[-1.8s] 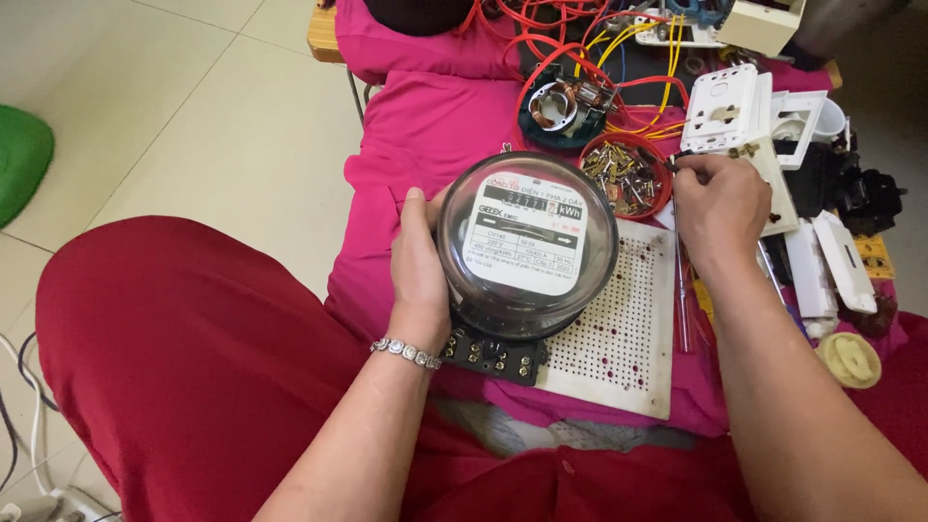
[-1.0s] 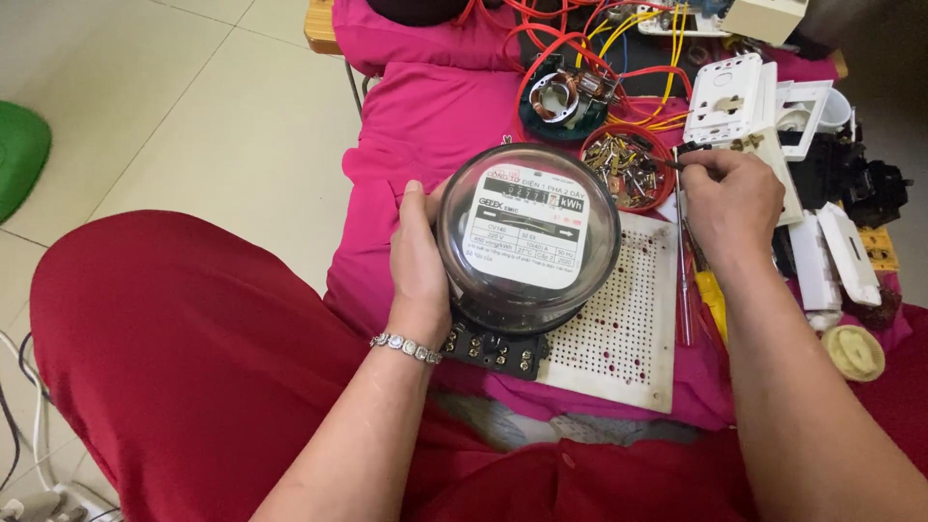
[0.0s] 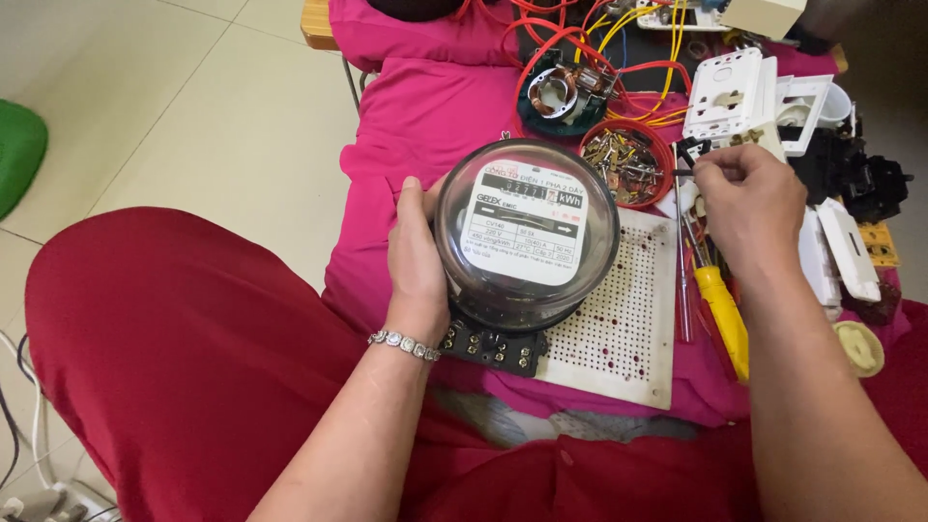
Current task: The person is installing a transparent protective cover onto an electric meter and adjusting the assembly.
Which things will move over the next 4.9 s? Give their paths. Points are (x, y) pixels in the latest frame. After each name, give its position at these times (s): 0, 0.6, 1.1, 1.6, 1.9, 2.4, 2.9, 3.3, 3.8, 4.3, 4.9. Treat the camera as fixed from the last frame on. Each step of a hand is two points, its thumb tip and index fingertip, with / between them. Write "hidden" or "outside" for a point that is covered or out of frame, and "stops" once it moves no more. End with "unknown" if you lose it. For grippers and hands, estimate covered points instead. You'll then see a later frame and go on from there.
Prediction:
small metal screw: (683, 173) (676, 181) (673, 177) (667, 186) (681, 166) hidden hidden hidden hidden (647, 224) (558, 341)
right hand: (708, 168)/(709, 170) (702, 167)/(702, 172) (697, 165)/(697, 172) (690, 174)/(690, 177) (708, 161)/(707, 162) (640, 179)/(647, 180) (622, 192)/(655, 192) (619, 186)/(651, 187) (619, 189)/(648, 192) (656, 216)/(649, 219) (579, 352)/(566, 328)

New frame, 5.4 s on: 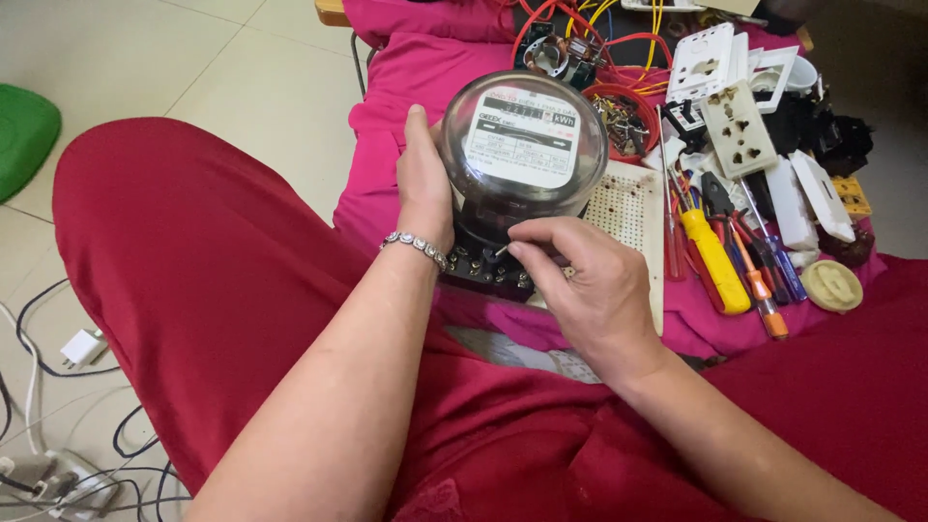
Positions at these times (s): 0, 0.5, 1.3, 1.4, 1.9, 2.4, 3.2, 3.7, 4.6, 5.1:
left hand: (426, 98)/(463, 114) (425, 101)/(466, 115) (425, 101)/(466, 113) (425, 101)/(465, 115) (415, 108)/(471, 120) (415, 124)/(427, 128) (482, 261)/(473, 258) (491, 262)/(483, 265) (499, 272)/(504, 242) (498, 242)/(498, 235)
right hand: (519, 245)/(511, 235) (505, 244)/(497, 241) (500, 256)/(495, 249) (500, 257)/(498, 248) (507, 261)/(504, 247) (536, 266)/(531, 248) (533, 266)/(522, 244) (534, 263)/(521, 242) (532, 279)/(517, 266) (532, 278)/(515, 265)

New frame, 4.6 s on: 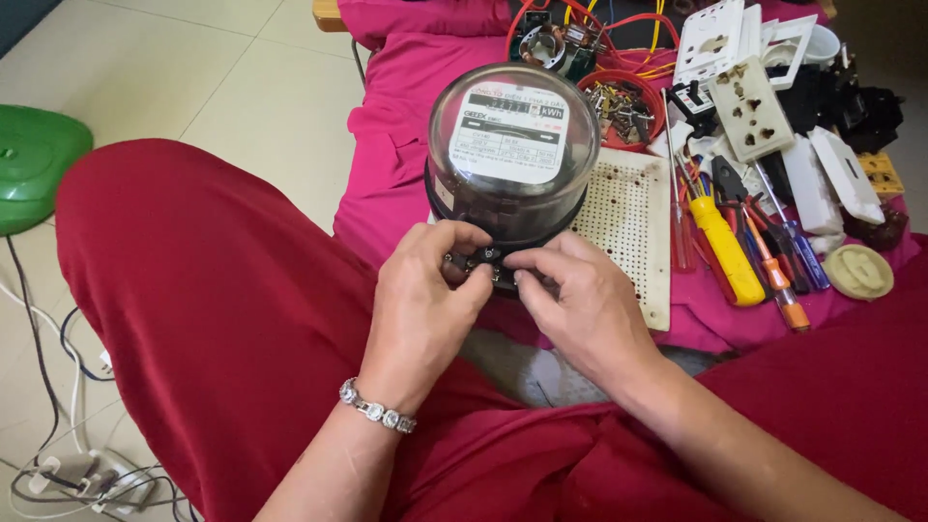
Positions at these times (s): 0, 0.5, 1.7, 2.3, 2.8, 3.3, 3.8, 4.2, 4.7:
small metal screw: (496, 258) hidden (479, 248) (478, 248) hidden hidden hidden hidden hidden
left hand: (485, 276)/(489, 245) (483, 245)/(483, 238) (439, 228)/(459, 237) (446, 240)/(460, 239) (487, 264)/(476, 251) (492, 259)/(482, 253) (486, 256)/(489, 244) (495, 252)/(490, 243) (495, 257)/(488, 243)
right hand: (523, 280)/(507, 268) (523, 279)/(505, 267) (510, 283)/(488, 247) (512, 284)/(489, 248) (518, 278)/(495, 244) (515, 278)/(498, 244) (531, 266)/(516, 242) (529, 269)/(514, 248) (535, 269)/(517, 250)

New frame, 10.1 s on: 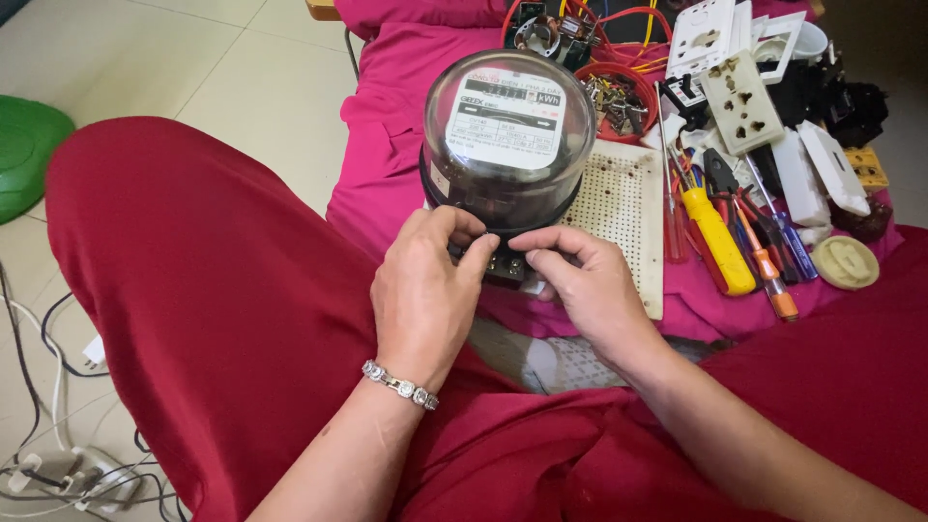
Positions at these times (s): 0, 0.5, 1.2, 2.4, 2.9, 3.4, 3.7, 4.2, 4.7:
left hand: (490, 244)/(481, 237) (488, 242)/(481, 236) (486, 242)/(481, 236) (489, 246)/(478, 235) (486, 245)/(481, 238) (487, 246)/(478, 233) (487, 244)/(480, 234) (443, 225)/(441, 203) (395, 76)/(445, 76)
right hand: (532, 257)/(515, 240) (532, 257)/(514, 240) (531, 257)/(514, 238) (532, 257)/(514, 240) (532, 258)/(515, 240) (531, 256)/(514, 239) (531, 257)/(515, 239) (545, 252)/(530, 237) (621, 116)/(591, 114)

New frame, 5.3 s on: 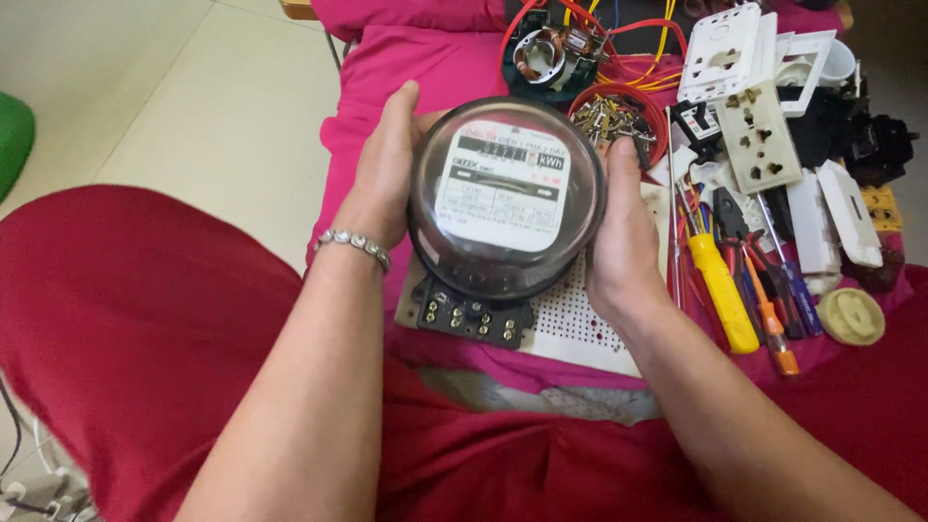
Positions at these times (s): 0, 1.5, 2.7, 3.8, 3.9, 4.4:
electric meter with clear cover: (503, 212) (510, 231) (506, 241) (506, 227) (505, 215) (498, 226)
left hand: (403, 86)/(468, 126) (450, 102)/(503, 145) (450, 109)/(505, 149) (397, 108)/(462, 113) (390, 101)/(458, 101) (412, 132)/(444, 147)
right hand: (635, 152)/(567, 151) (530, 149)/(515, 153) (556, 140)/(522, 159) (603, 136)/(562, 163) (612, 139)/(558, 152) (615, 180)/(539, 161)

